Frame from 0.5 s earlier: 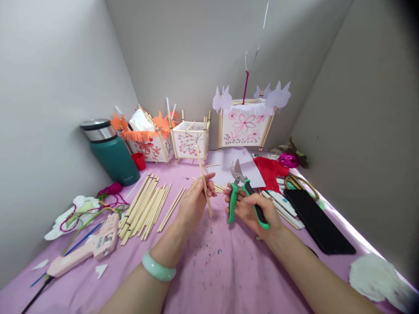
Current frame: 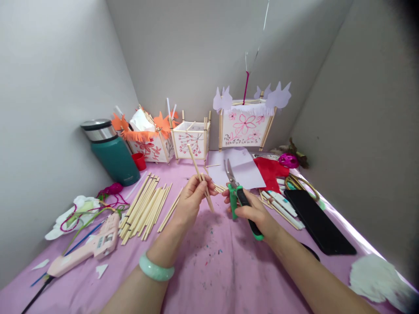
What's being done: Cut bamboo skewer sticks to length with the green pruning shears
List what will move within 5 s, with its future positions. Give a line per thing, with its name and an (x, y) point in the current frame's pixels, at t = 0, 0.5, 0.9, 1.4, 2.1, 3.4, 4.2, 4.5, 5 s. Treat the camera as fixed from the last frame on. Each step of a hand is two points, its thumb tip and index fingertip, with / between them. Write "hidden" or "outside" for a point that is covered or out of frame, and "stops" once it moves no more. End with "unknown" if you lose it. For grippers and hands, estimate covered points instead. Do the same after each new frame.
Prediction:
bamboo skewer stick: (200, 179) (210, 181) (210, 180) (209, 181) (212, 180) stops
left hand: (207, 182)/(210, 181) (215, 182)/(221, 178) (215, 180)/(221, 181) (213, 181)/(219, 181) (219, 181)/(219, 195) stops
right hand: (235, 210)/(227, 191) (235, 210)/(227, 192) (234, 210)/(228, 190) (254, 214)/(235, 179) (261, 207)/(233, 183) (261, 206)/(231, 179) (261, 208)/(229, 181) stops

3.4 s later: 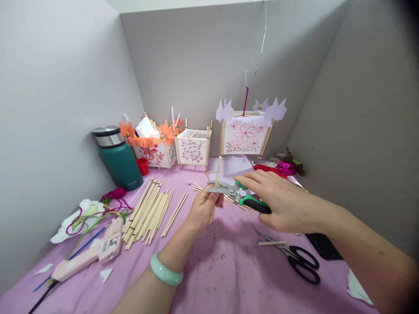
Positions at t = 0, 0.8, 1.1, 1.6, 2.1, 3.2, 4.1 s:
green pruning shears: (242, 195) (242, 195) (242, 196) (242, 198) (233, 197) (231, 208) (229, 231)
bamboo skewer stick: (216, 187) (217, 185) (217, 185) (218, 185) (214, 179) (212, 190) (205, 223)
left hand: (223, 186)/(224, 198) (224, 187)/(223, 200) (224, 186)/(223, 200) (222, 187)/(222, 201) (189, 190)/(192, 196) (211, 192)/(213, 198) (154, 162)/(138, 155)
right hand: (262, 210)/(234, 185) (263, 212)/(233, 186) (263, 211)/(234, 187) (265, 214)/(235, 188) (234, 210)/(225, 201) (234, 224)/(222, 210) (228, 238)/(235, 220)

